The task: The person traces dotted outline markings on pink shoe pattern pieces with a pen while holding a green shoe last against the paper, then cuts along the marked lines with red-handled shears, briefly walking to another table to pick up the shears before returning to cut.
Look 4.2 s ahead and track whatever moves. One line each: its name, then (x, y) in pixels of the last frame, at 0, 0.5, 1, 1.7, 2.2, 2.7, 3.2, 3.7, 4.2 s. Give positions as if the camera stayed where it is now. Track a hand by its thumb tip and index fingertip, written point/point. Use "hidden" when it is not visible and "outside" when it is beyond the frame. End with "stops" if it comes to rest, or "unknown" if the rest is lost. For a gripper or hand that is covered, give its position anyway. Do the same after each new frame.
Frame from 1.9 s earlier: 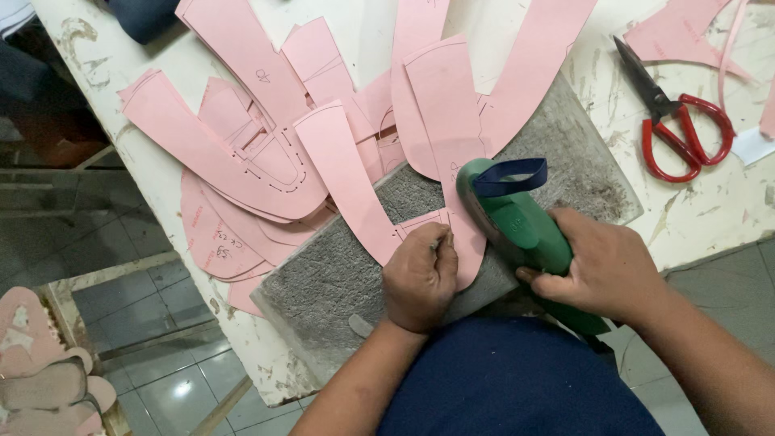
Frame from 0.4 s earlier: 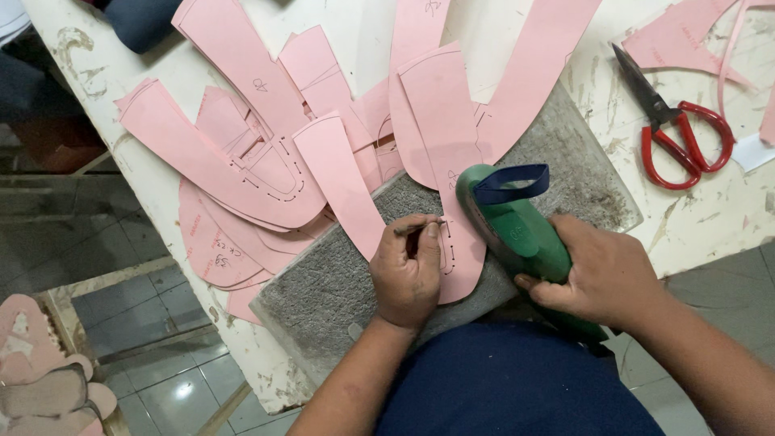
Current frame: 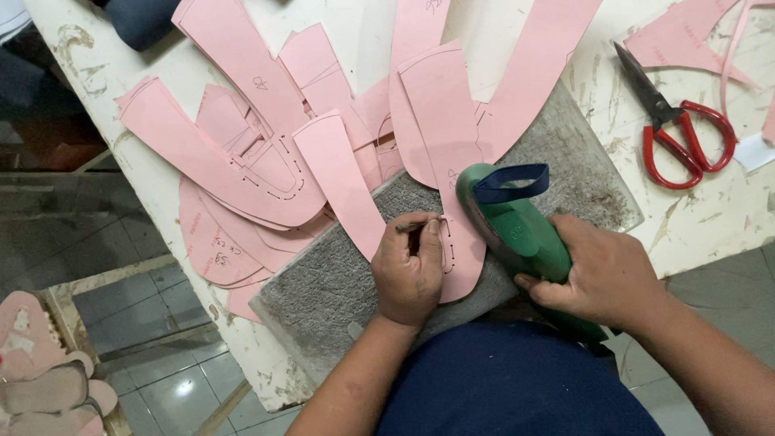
green shoe last: (528, 245) (529, 244) (524, 254) (531, 226) (548, 187) (535, 183) stops
thin metal punch tool: (419, 224) (431, 224) (447, 219) (321, 251) (374, 262) (412, 232) (427, 223) stops
left hand: (434, 223)/(427, 217) (443, 223)/(442, 218) (451, 226)/(445, 209) (340, 249)/(338, 241) (392, 263)/(385, 255) (427, 231)/(422, 226) (436, 221)/(433, 216) (438, 219)/(433, 216) (444, 218)/(437, 215)
right hand: (517, 282)/(543, 227) (520, 283)/(546, 225) (522, 293)/(531, 234) (526, 259)/(557, 223) (572, 226)/(580, 158) (547, 221)/(565, 158) (539, 226)/(556, 162) (539, 228)/(555, 165) (541, 226)/(548, 154)

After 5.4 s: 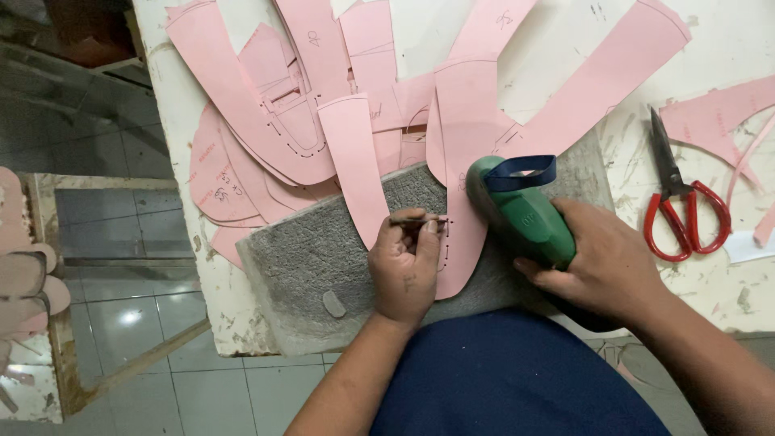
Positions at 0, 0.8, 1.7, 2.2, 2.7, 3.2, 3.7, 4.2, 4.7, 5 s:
green shoe last: (528, 230) (526, 230) (531, 249) (541, 223) (534, 217) (534, 214) (529, 213) (539, 215) (622, 232) (597, 249)
thin metal punch tool: (417, 220) (427, 223) (371, 214) (338, 209) (375, 216) (311, 223) (177, 176) (426, 119) (444, 215) (463, 223)
pink U-shaped pattern piece: (449, 214) (449, 214) (449, 214) (449, 214) (474, 218) (432, 210) (303, 127) (311, 104) stops
pink U-shaped pattern piece: (523, 127) (523, 127) (523, 127) (523, 127) (523, 127) (523, 127) (523, 127) (525, 121) (529, 182) (536, 182)
left hand: (431, 224)/(426, 216) (442, 226)/(436, 220) (461, 229)/(455, 217) (356, 213)/(348, 210) (392, 217)/(400, 219) (330, 222)/(335, 214) (181, 163)/(183, 149) (439, 139)/(433, 149) (460, 236)/(457, 249) (468, 239)/(460, 240)
right hand: (520, 268)/(550, 204) (518, 269)/(549, 208) (540, 301)/(541, 230) (533, 264)/(559, 211) (528, 259)/(554, 199) (525, 255)/(549, 202) (523, 257)/(549, 199) (531, 258)/(557, 203) (597, 261)/(623, 230) (583, 285)/(615, 235)

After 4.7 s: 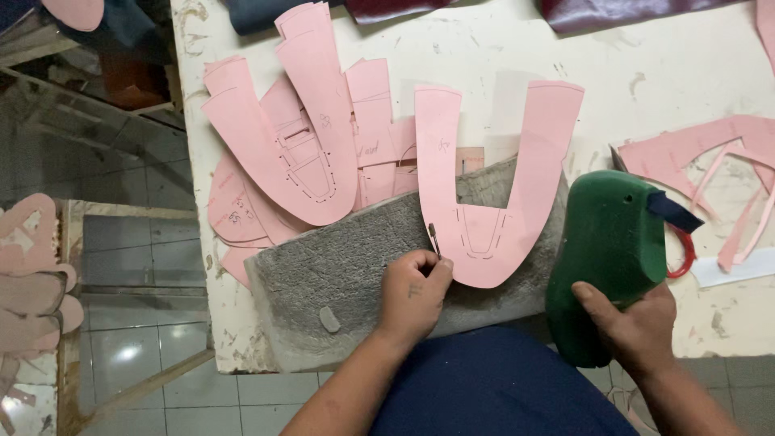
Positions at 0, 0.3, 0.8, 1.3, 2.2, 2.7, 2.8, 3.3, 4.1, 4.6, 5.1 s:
green shoe last: (602, 260) (579, 276) (569, 278) (567, 282) (567, 282) (566, 281) (565, 282) (563, 276) (555, 275) stops
thin metal punch tool: (435, 241) (451, 247) (487, 209) (482, 212) (482, 214) (497, 211) (499, 211) (488, 218) (471, 229) (474, 234) (477, 234)
left hand: (449, 261)/(447, 273) (456, 262)/(449, 264) (499, 213)/(501, 207) (492, 217)/(489, 211) (493, 217)/(490, 213) (504, 218)/(502, 213) (506, 218)/(504, 213) (505, 232)/(510, 216) (483, 236)/(481, 230) (486, 237)/(486, 229) (490, 237)/(488, 230)
right hand: (579, 287)/(604, 259) (567, 310)/(596, 263) (552, 316)/(591, 266) (547, 320)/(592, 267) (546, 319)/(594, 269) (543, 317)/(589, 265) (541, 317)/(580, 268) (555, 321)/(575, 265) (535, 305)/(574, 261) (532, 308)/(572, 261) (532, 312)/(572, 266)

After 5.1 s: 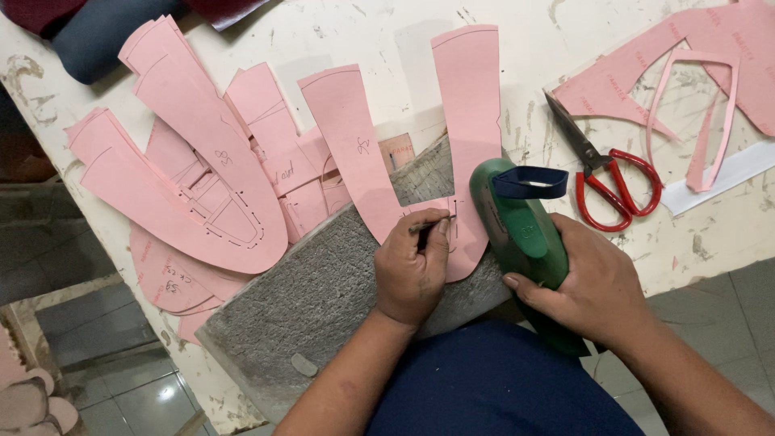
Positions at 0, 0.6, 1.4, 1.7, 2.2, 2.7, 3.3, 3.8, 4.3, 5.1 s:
green shoe last: (523, 242) (526, 245) (525, 246) (522, 247) (520, 248) (527, 252) (527, 248) (522, 247) (522, 248) (535, 266)
thin metal punch tool: (431, 223) (453, 225) (426, 221) (434, 225) (439, 228) (458, 228) (417, 215) (435, 238) (441, 238) hidden
left hand: (446, 222)/(442, 215) (457, 225)/(455, 213) (437, 223)/(440, 217) (446, 225)/(443, 220) (451, 226)/(446, 221) (461, 231)/(459, 220) (439, 217)/(440, 216) (447, 238)/(443, 231) (450, 239)/(447, 233) (462, 241)/(456, 217)
right hand: (510, 283)/(541, 221) (519, 284)/(548, 225) (511, 287)/(538, 228) (516, 290)/(541, 226) (514, 292)/(539, 221) (520, 290)/(544, 232) (516, 286)/(545, 228) (516, 291)/(540, 223) (510, 288)/(538, 223) (542, 321)/(543, 250)

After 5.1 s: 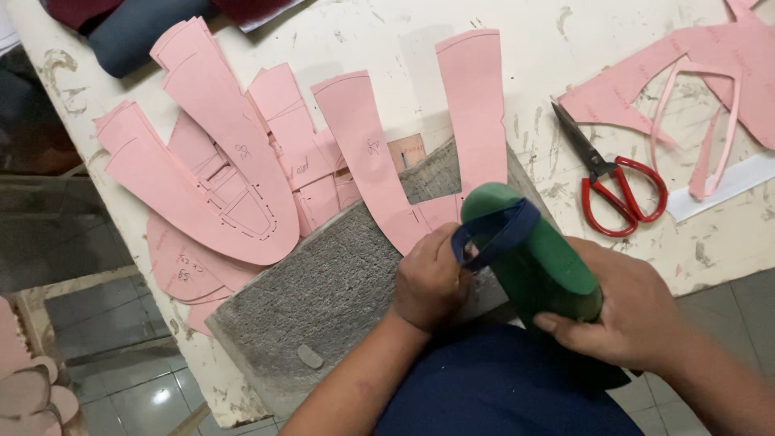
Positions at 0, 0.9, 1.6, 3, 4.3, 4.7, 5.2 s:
green shoe last: (539, 269) (519, 248) (524, 250) (534, 262) (530, 269) (518, 261) (519, 260)
thin metal punch tool: hidden (443, 244) (459, 251) (435, 250) (434, 247) (423, 254) (429, 254)
left hand: (467, 243)/(463, 219) (454, 246)/(450, 239) (464, 251)/(463, 242) (443, 251)/(440, 245) (447, 251)/(449, 242) (436, 257)/(430, 249) (443, 255)/(436, 249)
right hand: (545, 323)/(547, 254) (513, 292)/(543, 240) (524, 294)/(542, 233) (530, 298)/(550, 237) (535, 320)/(542, 249) (520, 305)/(538, 241) (519, 305)/(540, 237)

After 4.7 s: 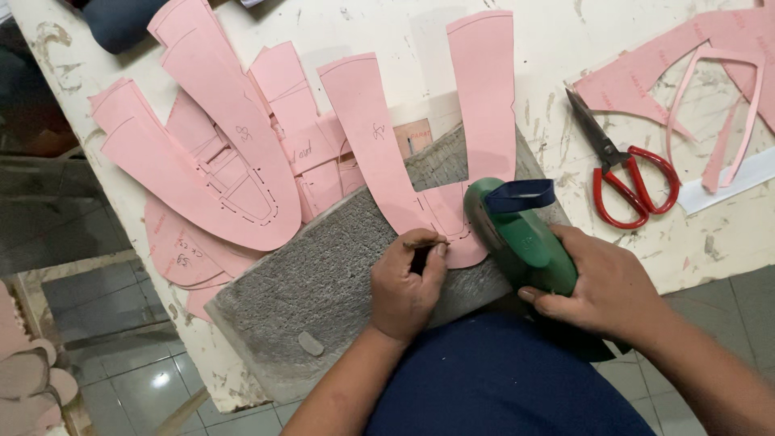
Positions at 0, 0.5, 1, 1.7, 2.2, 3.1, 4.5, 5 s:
green shoe last: (523, 252) (524, 252) (524, 252) (538, 257) (503, 221) (508, 209) (512, 260) (534, 275)
thin metal punch tool: (427, 243) (434, 244) (436, 245) (423, 269) (413, 287) (416, 233) (446, 249) hidden
left hand: (440, 246)/(435, 238) (447, 244)/(440, 238) (448, 245)/(444, 239) (452, 237)/(447, 231) (418, 296)/(431, 291) (422, 234)/(424, 227) (449, 254)/(448, 235) (439, 237)/(441, 227)
right hand: (524, 297)/(543, 232) (522, 296)/(546, 229) (522, 297)/(546, 228) (536, 307)/(545, 234) (494, 245)/(525, 194) (496, 260)/(543, 203) (498, 316)/(531, 253) (514, 310)/(554, 248)

